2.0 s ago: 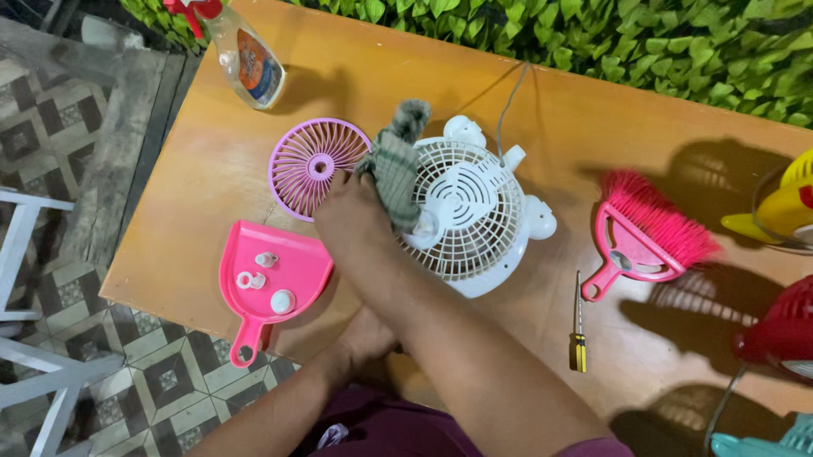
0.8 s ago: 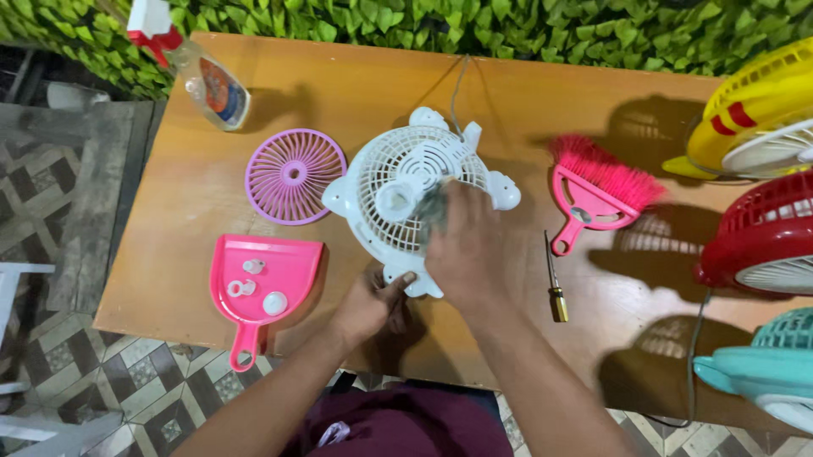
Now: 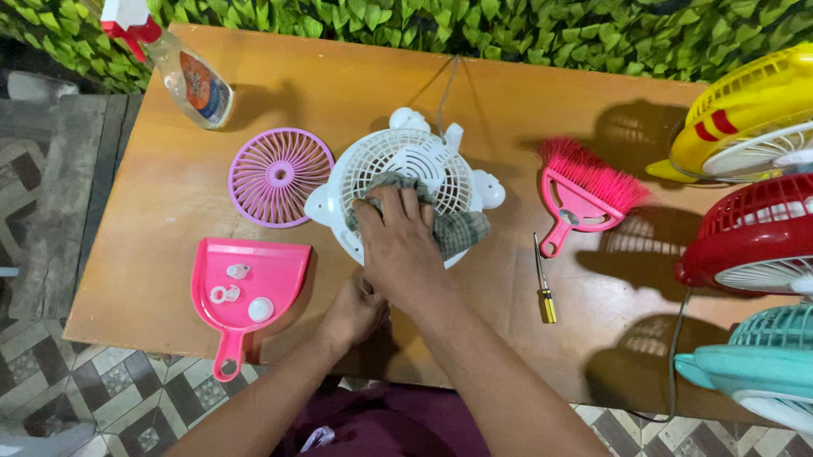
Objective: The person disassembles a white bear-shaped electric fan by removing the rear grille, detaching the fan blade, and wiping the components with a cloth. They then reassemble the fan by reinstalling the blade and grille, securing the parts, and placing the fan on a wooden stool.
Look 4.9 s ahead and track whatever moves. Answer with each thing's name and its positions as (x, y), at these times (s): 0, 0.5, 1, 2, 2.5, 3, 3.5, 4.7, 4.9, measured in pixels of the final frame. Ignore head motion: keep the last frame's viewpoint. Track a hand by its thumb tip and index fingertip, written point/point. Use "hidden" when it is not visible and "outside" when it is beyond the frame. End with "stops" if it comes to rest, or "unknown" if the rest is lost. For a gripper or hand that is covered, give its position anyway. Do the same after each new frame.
white bear-shaped fan: (403, 197) (396, 204) (403, 202) (404, 204) (404, 200) (407, 200) (432, 227) (411, 232) (413, 231)
grey-green checked cloth: (438, 218) (427, 183) (429, 189) (466, 250) (602, 261) (603, 277) stops
left hand: (398, 282)/(402, 294) (397, 277)/(398, 291) (399, 278)/(393, 288) (398, 280)/(392, 293) (384, 299)/(352, 268) (388, 298)/(382, 225) (369, 331)/(374, 258) (325, 193)/(340, 217) (330, 184)/(345, 201)
right hand: (369, 232)/(360, 205) (428, 200)/(430, 165) (429, 207)/(441, 169) (466, 278)/(470, 262) (581, 266)/(619, 254) (491, 185)/(515, 170) (519, 198)/(538, 206) (481, 219)/(501, 201) (476, 243)/(503, 216)

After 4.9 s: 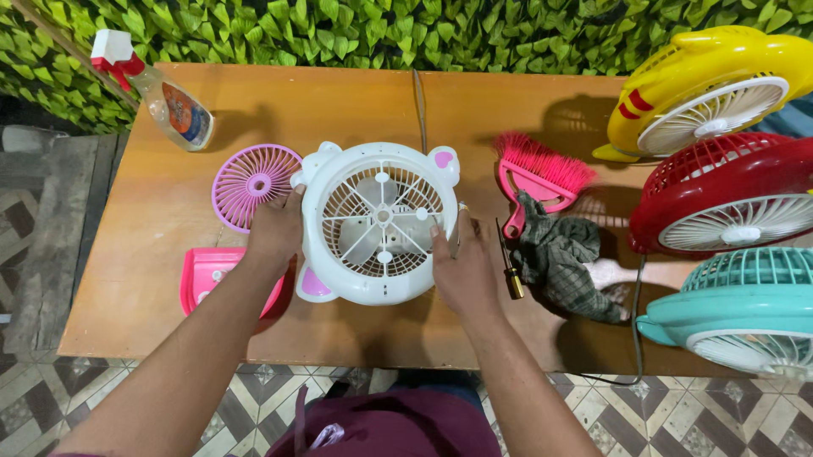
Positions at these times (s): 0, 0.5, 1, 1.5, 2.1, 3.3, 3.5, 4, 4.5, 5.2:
small white plastic hub piece: (218, 274) (218, 274) (218, 274) (208, 271) (276, 227) (380, 205) (382, 205) (385, 206) (382, 210) (380, 213)
left hand: (301, 187)/(318, 203) (198, 256)/(201, 250) (198, 295)/(189, 276) (204, 277)/(195, 270) (311, 226)/(293, 212) (384, 213)/(364, 208) (385, 215)/(364, 208) (381, 212)/(366, 205) (373, 221)/(376, 205) (369, 223)/(373, 210)
right hand: (435, 229)/(461, 205) (478, 269)/(474, 267) (455, 312)/(462, 306) (451, 313)/(459, 307) (450, 313)/(458, 307) (449, 312)/(456, 304) (472, 301)/(479, 296) (396, 202)/(394, 183) (388, 208)/(390, 199) (519, 275)/(531, 268)

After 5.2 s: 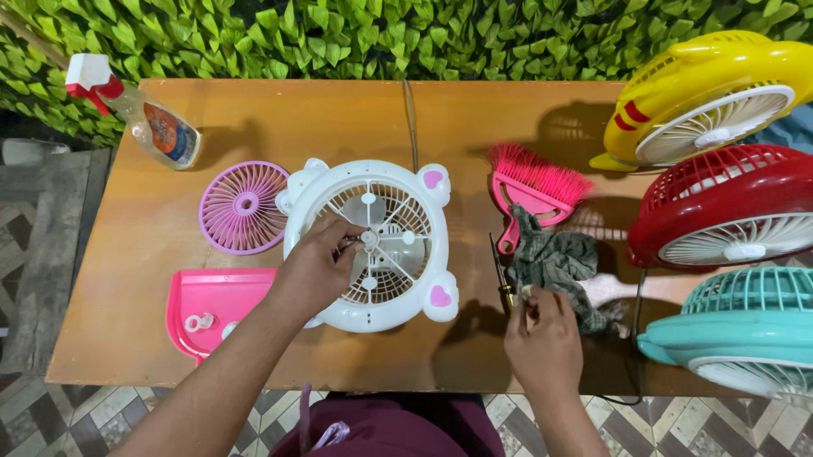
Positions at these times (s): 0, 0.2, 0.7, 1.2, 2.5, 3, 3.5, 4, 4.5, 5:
yellow and black screwdriver: (504, 288) (506, 292) (544, 264) (429, 278) (435, 282) (429, 278) (429, 273) (426, 274) stops
left hand: (358, 248)/(362, 235) (354, 251)/(360, 235) (358, 251)/(363, 238) (360, 249)/(366, 237) (376, 256)/(369, 241) (373, 250)/(370, 239) stops
right hand: (514, 299)/(526, 291) (500, 318)/(518, 301) (539, 287)/(555, 275) (425, 289)/(437, 274) (432, 295)/(445, 282) (423, 292)/(439, 277) (424, 286)/(438, 272) stops

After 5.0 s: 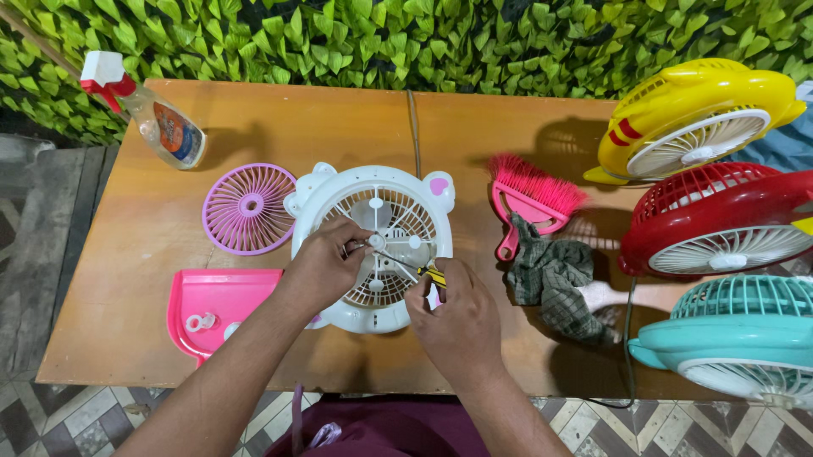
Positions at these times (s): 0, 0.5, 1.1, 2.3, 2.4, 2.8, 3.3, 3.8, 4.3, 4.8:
yellow and black screwdriver: (423, 269) (421, 269) hidden hidden hidden hidden (394, 206) (413, 204) (398, 204) (393, 201)
left hand: (369, 251)/(371, 240) (369, 252)/(370, 240) (347, 224)/(367, 214) (362, 261)/(367, 238) (364, 263)/(367, 243) (363, 264)/(364, 243) (364, 261)/(364, 245) (379, 261)/(367, 238) stops
right hand: (422, 283)/(436, 266) (418, 282)/(432, 267) (350, 252)/(350, 240) (358, 242)/(361, 213) (359, 246)/(364, 224) (357, 243)/(365, 215) (388, 211)/(401, 193) (405, 207)/(418, 197) (391, 208)/(401, 189) (385, 205)/(396, 186)

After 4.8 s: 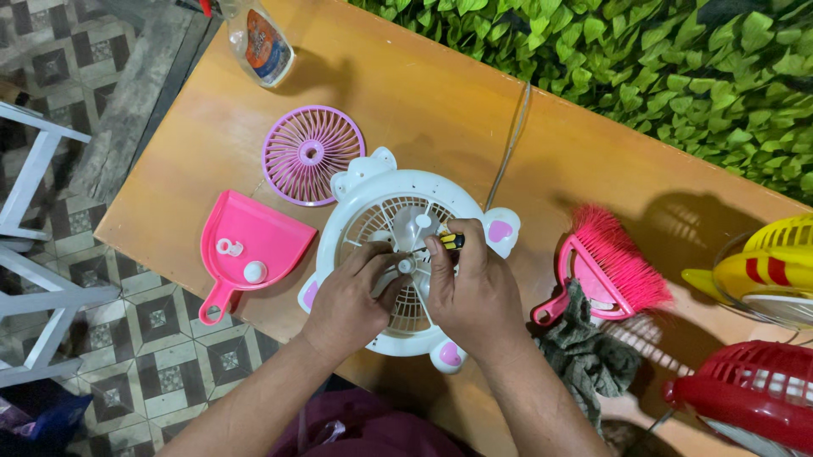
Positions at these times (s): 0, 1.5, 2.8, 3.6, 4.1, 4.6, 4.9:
yellow and black screwdriver: (441, 242) hidden hidden hidden hidden (536, 334) (506, 336)
left hand: (404, 283)/(402, 258) (397, 296)/(405, 252) (401, 306)/(403, 264) (403, 304)/(404, 263) (400, 282)/(398, 258) (396, 297)/(395, 258) (370, 314)/(375, 277)
right hand: (431, 243)/(452, 226) (410, 267)/(415, 236) (409, 285)/(403, 231) (395, 272)/(400, 225) (434, 244)/(454, 228) (530, 339)/(539, 332) (501, 341)/(517, 336)

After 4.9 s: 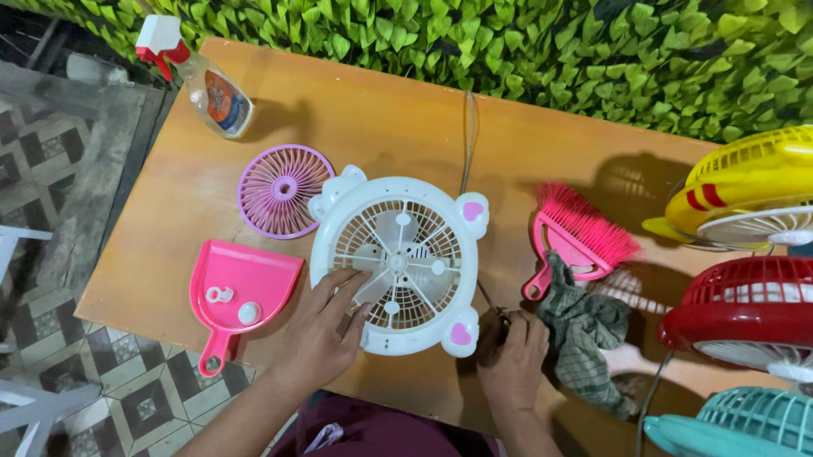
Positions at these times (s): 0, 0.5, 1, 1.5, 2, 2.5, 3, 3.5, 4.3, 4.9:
round pink fan grille: (286, 190) (286, 190) (286, 190) (286, 179) (274, 162) (269, 151) (389, 245) (396, 257) stops
yellow and black screwdriver: (499, 315) (492, 307) (494, 313) (494, 311) (496, 310) (491, 329) stops
left hand: (367, 312)/(365, 274) (258, 289)/(255, 259) (240, 239)/(224, 212) (307, 237)/(266, 166) (279, 214)/(259, 170) (228, 201)/(219, 163) (358, 309)/(369, 269) (351, 274)/(324, 216) (361, 275)/(345, 210) (359, 265)/(340, 202)
right hand: (495, 322)/(509, 313) (489, 317)/(508, 304) (488, 319)/(511, 308) (489, 315)/(511, 305) (483, 324)/(513, 304) (525, 329)/(545, 316) (434, 273)/(451, 255) (437, 301)/(461, 281) (382, 305)/(415, 264) (367, 303)/(409, 270)

